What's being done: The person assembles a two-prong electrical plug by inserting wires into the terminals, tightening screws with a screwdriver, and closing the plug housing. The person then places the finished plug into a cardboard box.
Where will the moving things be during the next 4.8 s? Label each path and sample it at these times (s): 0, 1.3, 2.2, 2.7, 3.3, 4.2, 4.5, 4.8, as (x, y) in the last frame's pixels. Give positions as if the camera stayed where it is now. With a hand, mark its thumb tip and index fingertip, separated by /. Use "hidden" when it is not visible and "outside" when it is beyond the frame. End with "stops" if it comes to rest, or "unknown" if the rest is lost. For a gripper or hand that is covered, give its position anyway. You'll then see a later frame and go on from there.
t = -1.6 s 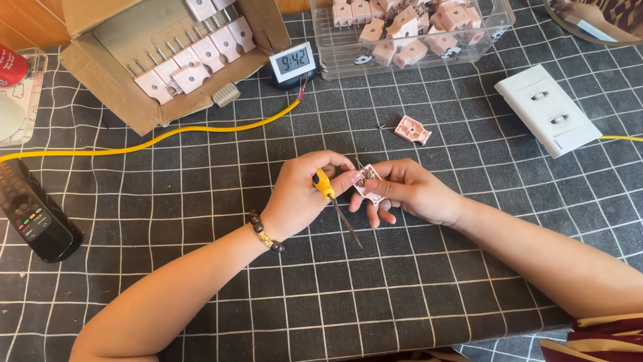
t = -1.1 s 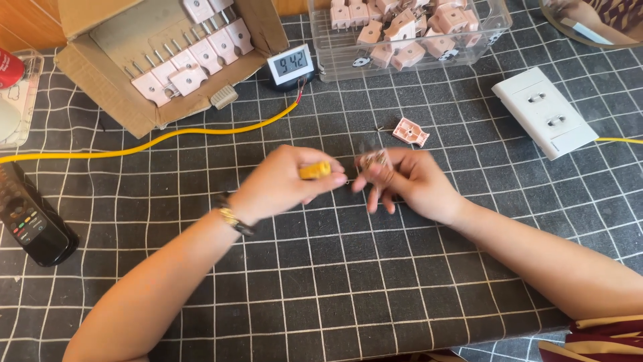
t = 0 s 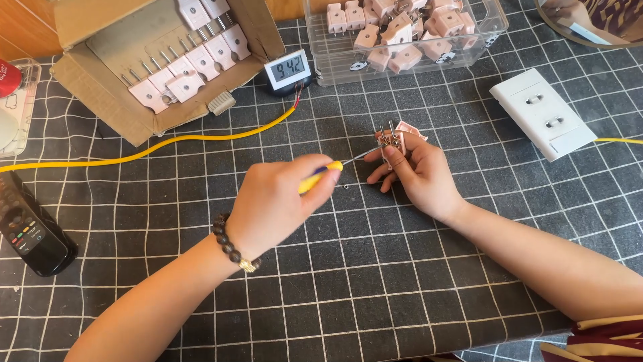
yellow-handled screwdriver: (335, 168) (336, 170) (338, 171) (338, 144) (324, 135) (311, 143) stops
pink plug body with two prongs: (391, 144) (389, 143) (388, 144) (416, 114) (410, 138) (377, 170) (382, 164) (378, 168)
pink plug cover half: (411, 133) (411, 133) (411, 133) (411, 133) (381, 143) (354, 188) (350, 184) (347, 183)
left hand: (328, 173)/(330, 167) (324, 178)/(344, 166) (332, 177)/(340, 169) (326, 155)/(347, 147) (327, 162)/(342, 149) (341, 187)/(346, 188) (352, 205)/(355, 181) (352, 199)/(350, 178)
right hand: (388, 148)/(375, 142) (387, 146)/(374, 145) (385, 148)/(373, 157) (415, 117)/(402, 117) (407, 133)/(393, 139) (379, 160)/(356, 173) (386, 156)/(364, 164) (377, 162)/(357, 165)

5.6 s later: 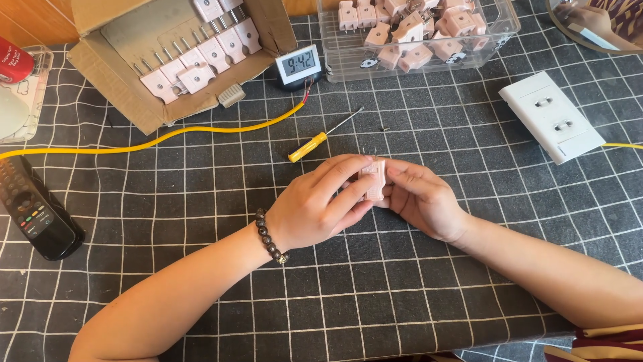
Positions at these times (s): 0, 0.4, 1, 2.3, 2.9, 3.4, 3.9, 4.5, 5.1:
pink plug body with two prongs: (376, 179) (379, 173) (408, 146) (372, 176) (360, 169) (364, 173) (363, 171) (363, 168) (366, 178)
pink plug cover half: (372, 179) (375, 173) (408, 145) (373, 176) (360, 169) (363, 173) (363, 171) (363, 168) (366, 177)
small metal screw: (385, 129) (385, 129) (385, 129) (385, 129) hidden hidden (368, 174) hidden hidden
left hand: (370, 195)/(378, 179) (374, 196)/(380, 181) (349, 188)/(351, 176) (369, 188)/(371, 178) (356, 170)/(355, 168) (363, 173)/(362, 170) (364, 173)/(360, 167) (365, 178)/(362, 168) (360, 183)/(359, 178)
right hand: (390, 170)/(358, 158) (373, 194)/(361, 161) (395, 149)/(390, 131) (369, 193)/(375, 177) (390, 150)/(383, 127) (402, 150)/(399, 146) (371, 179)/(370, 178) (367, 179)/(359, 166) (368, 185)/(361, 177)

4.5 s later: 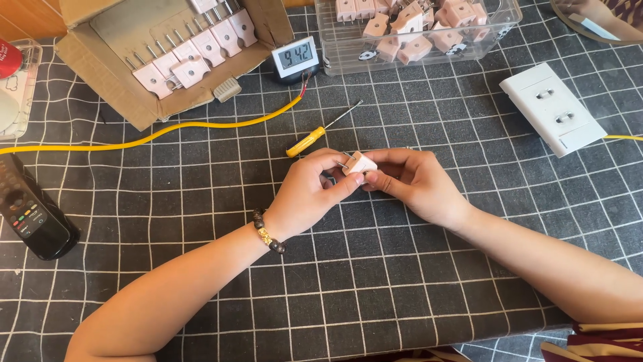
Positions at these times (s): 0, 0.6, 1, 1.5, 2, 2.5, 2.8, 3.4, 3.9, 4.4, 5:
yellow-handled screwdriver: (320, 131) (320, 131) (320, 131) (316, 124) (346, 170) (348, 180) (347, 169) (345, 170) (359, 178) (356, 173) (351, 172)
pink plug body with two prongs: (360, 166) (363, 175) (365, 174) (396, 135) (395, 138) (395, 139) stops
pink plug cover half: (360, 166) (363, 175) (365, 174) (396, 135) (395, 138) (394, 139) (389, 142) stops
left hand: (362, 176)/(359, 166) (357, 182)/(356, 176) (360, 181)/(349, 173) (302, 135)/(317, 116) (350, 181)/(337, 168) (346, 181)/(352, 181) (352, 181)/(344, 162) (353, 180)/(346, 167) (367, 197)/(370, 191) (358, 187)/(363, 180) (360, 181)/(353, 165)
right hand: (364, 177)/(356, 164) (365, 183)/(358, 175) (362, 181)/(356, 174) (387, 150)/(388, 138) (387, 155)/(387, 142) (386, 156)/(398, 145) (380, 160)/(395, 147) (382, 158)/(398, 147) (382, 160)/(396, 149) (384, 156)/(399, 147) (384, 155)/(395, 148)

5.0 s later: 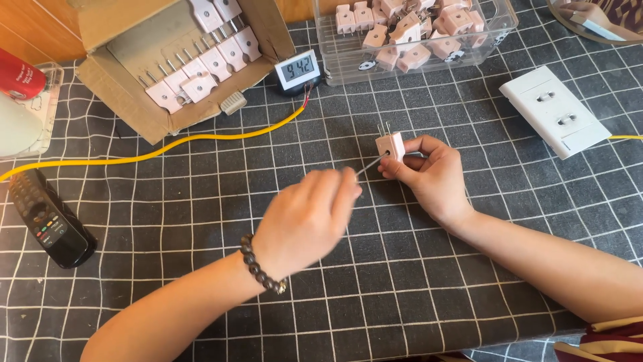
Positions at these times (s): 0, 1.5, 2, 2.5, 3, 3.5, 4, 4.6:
pink plug body with two prongs: (390, 147) (417, 123) (411, 128) (396, 147) (403, 136) (409, 128) (406, 131) (401, 137)
pink plug cover half: (387, 147) (417, 123) (411, 128) (393, 148) (400, 136) (409, 128) (406, 131) (400, 137)
left hand: (358, 188)/(351, 172) (350, 185)/(361, 195) (340, 175)/(356, 204) (333, 188)/(344, 168) (338, 179)/(355, 167) (355, 183)/(366, 182) (349, 184)/(361, 206) (351, 191)/(367, 210)
right hand: (384, 162)/(394, 154) (408, 134)/(412, 126) (402, 142)/(406, 132) (389, 164)/(406, 153) (392, 151)/(405, 141) (402, 138)/(404, 131) (396, 144)/(399, 134) (390, 151)/(396, 140)

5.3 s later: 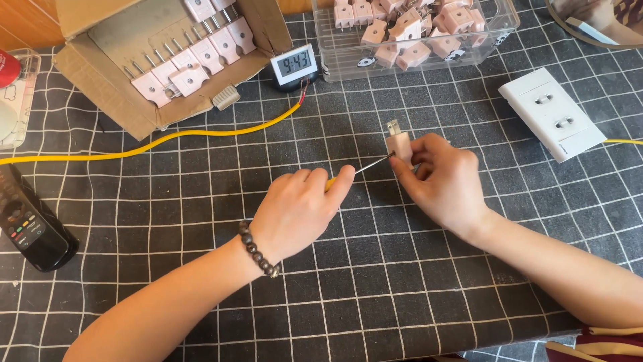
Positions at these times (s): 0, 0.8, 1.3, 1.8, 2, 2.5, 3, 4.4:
yellow-handled screwdriver: (340, 179) (333, 165) stops
pink plug body with two prongs: (399, 147) (375, 180) outside outside (178, 2) (172, 8) (175, 10) (179, 7)
pink plug cover half: (396, 148) (375, 182) outside outside (178, 2) (172, 8) (175, 10) (179, 7)
left hand: (332, 186)/(348, 173) (368, 191)/(373, 166) (176, 29)/(184, 19) (191, 45)/(195, 36) (193, 33)/(201, 26) (172, 49)/(176, 30) (179, 66)/(181, 31) (184, 64)/(190, 18)
right hand: (395, 160)/(410, 153) (370, 193)/(365, 172) (376, 196)/(368, 190) (374, 198)/(368, 193) (373, 196)/(367, 193) (372, 197)/(365, 194) stops

